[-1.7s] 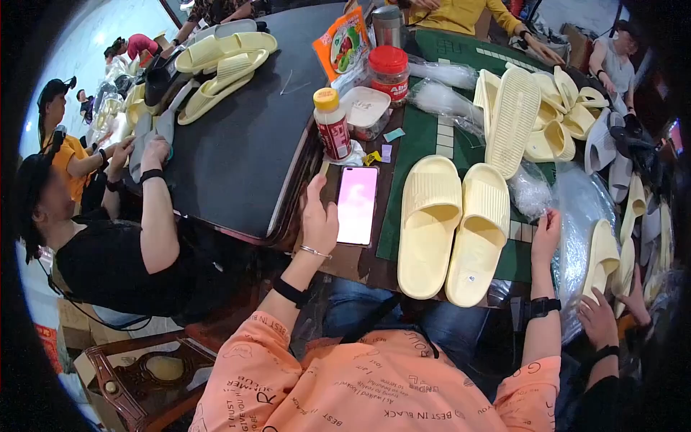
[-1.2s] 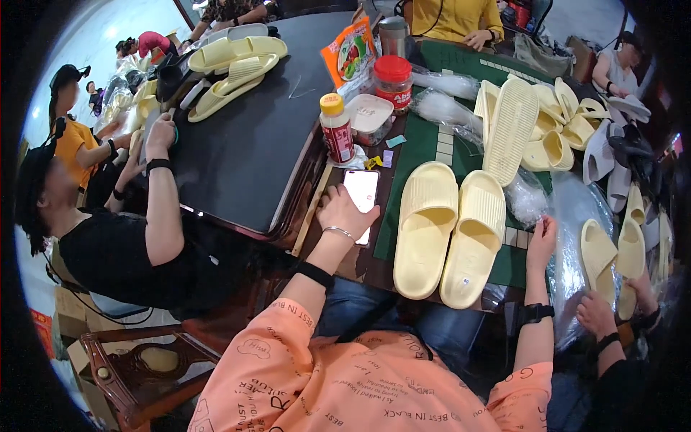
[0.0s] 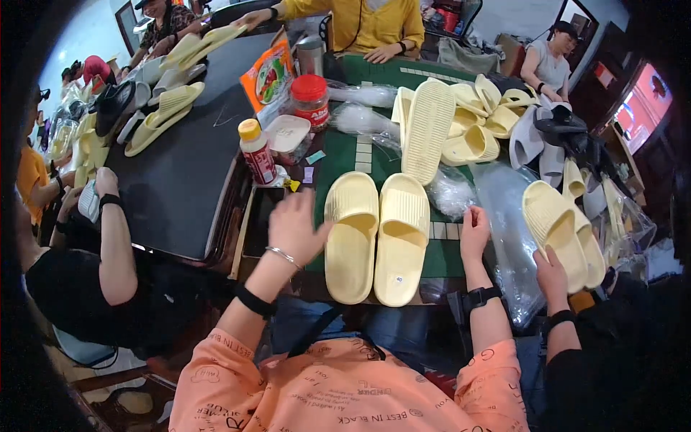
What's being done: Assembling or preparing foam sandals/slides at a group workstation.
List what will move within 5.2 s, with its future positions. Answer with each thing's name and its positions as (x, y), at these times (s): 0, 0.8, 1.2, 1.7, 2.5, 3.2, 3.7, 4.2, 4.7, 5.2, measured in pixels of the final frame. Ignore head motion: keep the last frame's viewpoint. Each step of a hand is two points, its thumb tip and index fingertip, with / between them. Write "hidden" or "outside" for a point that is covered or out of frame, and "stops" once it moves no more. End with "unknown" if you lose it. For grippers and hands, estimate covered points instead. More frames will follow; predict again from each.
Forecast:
thin clear plastic tie: hidden hidden (410, 243) (366, 289) hidden hidden hidden (399, 180) (390, 171) (385, 173)
left hand: (330, 225)/(308, 192) (417, 239)/(422, 218) (395, 255)/(397, 254) (347, 180)/(349, 180) (341, 159)/(341, 166) (392, 172)/(389, 183) (401, 185)/(400, 194) (389, 163)/(396, 171) (374, 160)/(381, 166) (377, 164)/(381, 167)

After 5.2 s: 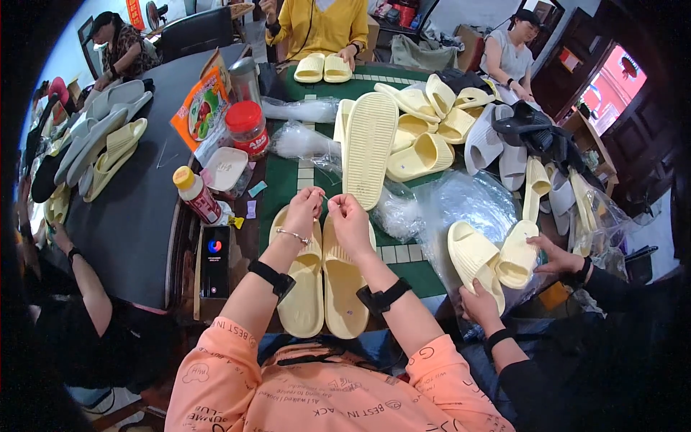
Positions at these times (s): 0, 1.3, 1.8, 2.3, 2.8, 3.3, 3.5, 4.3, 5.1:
pale yellow foam slide: (300, 273) (300, 273) (300, 273) (300, 273) (300, 273) (312, 272) (297, 281) (465, 123) (444, 148)
pale yellow foam slide: (348, 272) (348, 272) (348, 272) (348, 272) (348, 272) (360, 268) (341, 267) (477, 169) (474, 187)
left hand: (318, 190)/(322, 193) (319, 191)/(320, 195) (322, 195)/(321, 200) (318, 195)/(319, 200) (328, 196)/(330, 199) (329, 193)/(336, 194) (307, 190)/(316, 182) (274, 222)/(287, 215) (149, 146)/(153, 142)
right hand: (331, 203)/(332, 205) (329, 200)/(328, 202) (331, 203)/(329, 205) (331, 203)/(328, 206) (336, 201)/(336, 203) (314, 281)/(316, 274) (309, 281)/(313, 267) (458, 142)/(461, 144) (420, 159)/(431, 149)

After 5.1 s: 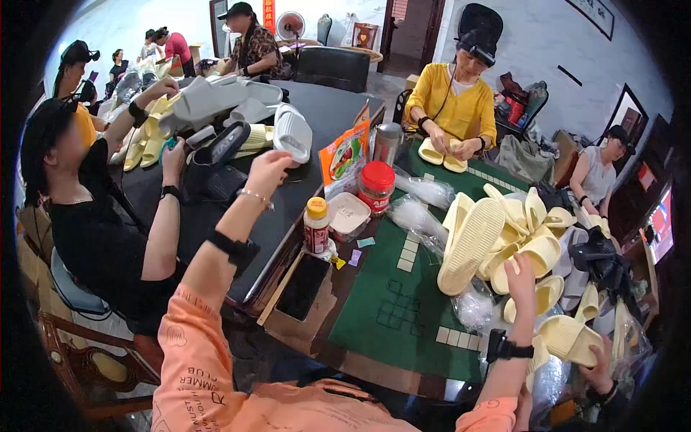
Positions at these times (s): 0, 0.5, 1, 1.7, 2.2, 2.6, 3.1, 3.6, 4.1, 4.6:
pale yellow foam slide: (537, 298) (537, 265) stops
light grey foam slide: (292, 133) (280, 133) (358, 120) (459, 310) (412, 306) (378, 313) (397, 308) stops
light grey foam slide: hidden hidden (405, 86) (560, 314) (491, 316) (441, 315) (436, 318) (440, 318) (439, 327) (439, 327)
left hand: (290, 160)/(292, 158) (266, 147)/(268, 145) (322, 169)/(333, 157) (389, 301)/(402, 285) (406, 244)/(408, 241) (407, 262)/(407, 253) (408, 334)/(420, 319) (425, 358)/(440, 338) (462, 342)/(472, 328) (460, 337)/(473, 316)
right hand: (507, 264)/(516, 258) (443, 344)/(448, 322) (447, 323)/(475, 294) (534, 339)/(522, 321) (481, 352)/(473, 343) (436, 342)/(451, 321) (459, 343)/(459, 340) (485, 324)/(488, 322) (489, 332)/(491, 331) (555, 425)/(545, 423)

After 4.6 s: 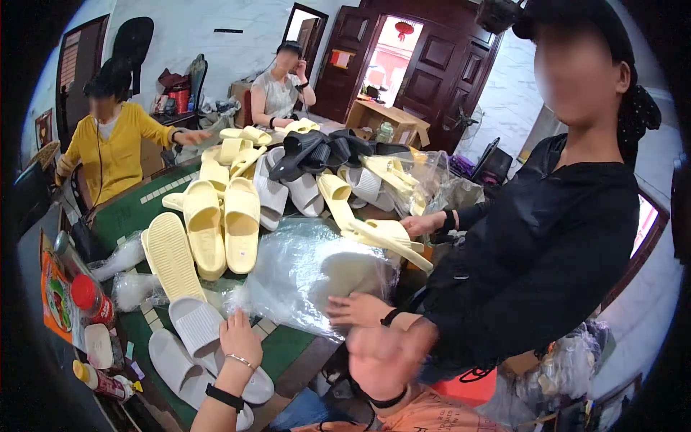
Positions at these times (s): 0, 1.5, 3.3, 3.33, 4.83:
thin clear plastic tie: hidden hidden (171, 312) (172, 310) (174, 330)
left hand: (256, 335)/(243, 312) (173, 334)/(171, 345) (168, 318)/(170, 320) (167, 317)/(169, 320) (170, 327)/(173, 325)
right hand: (384, 345)/(375, 348) (184, 379)/(183, 381) (188, 344)/(183, 330) (183, 334)/(178, 320) (181, 332)/(181, 332)

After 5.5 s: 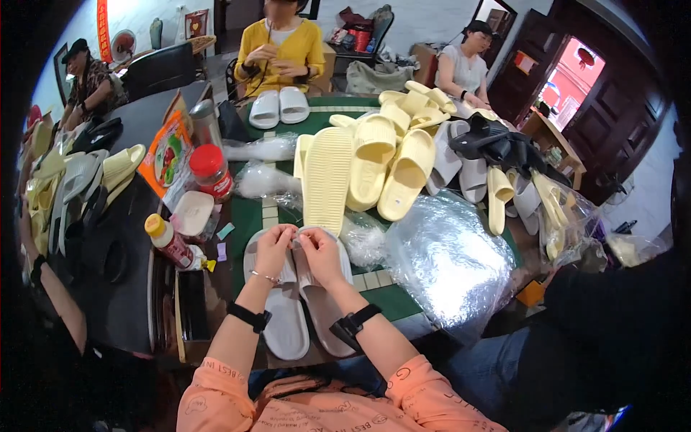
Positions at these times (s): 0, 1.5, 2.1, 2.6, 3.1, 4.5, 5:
light grey foam slide: (279, 297) (279, 297) (279, 297) (279, 294) (324, 235) (404, 172) (404, 172)
light grey foam slide: (327, 292) (327, 292) (324, 293) (343, 289) (377, 251) (426, 217) (426, 217)
light grey foam slide: hidden hidden hidden hidden hidden (76, 196) (92, 127)
light grey foam slide: hidden hidden hidden hidden hidden (91, 180) (126, 71)
left hand: (290, 232)/(295, 232) (283, 236)/(283, 238) (266, 228)/(269, 231) (297, 246)/(298, 226) (103, 222)/(94, 214) (71, 200)/(76, 197) (75, 174)/(83, 164)
right hand: (301, 238)/(301, 238) (293, 242)/(292, 244) (305, 275)/(305, 266) (301, 312)/(302, 297) (345, 275)/(365, 240) (384, 304)/(383, 290) (322, 290)/(327, 250)

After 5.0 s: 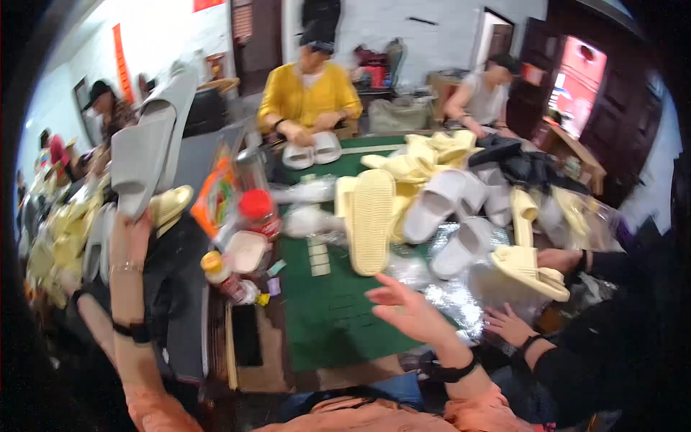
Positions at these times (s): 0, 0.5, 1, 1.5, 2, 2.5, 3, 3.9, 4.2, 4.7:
light grey foam slide: (138, 164) (382, 269) (321, 300) (319, 324) (326, 321) (326, 321) (326, 321) (326, 321) (326, 327) (326, 327)
light grey foam slide: (171, 113) (460, 243) (423, 256) (372, 314) stops
thin clear plastic tie: hidden hidden hidden hidden hidden hidden hidden (360, 339) (327, 328) hidden
left hand: (124, 207)/(132, 199) (329, 285)/(338, 272) (289, 243)/(297, 226) (312, 274)/(311, 261) (413, 307)/(416, 296) (412, 305)/(416, 286) (401, 307)/(408, 287) (310, 274)/(310, 274) (320, 277)/(314, 284) (317, 284)/(316, 286)
right hand: (377, 310)/(379, 276) (400, 292)/(398, 273) (424, 293)/(418, 282) (386, 329)/(378, 317) (425, 285)/(427, 281) (432, 283)/(429, 287) (538, 306)/(532, 324) (370, 349)/(365, 358) (330, 328)/(323, 331) (320, 318)/(318, 324)

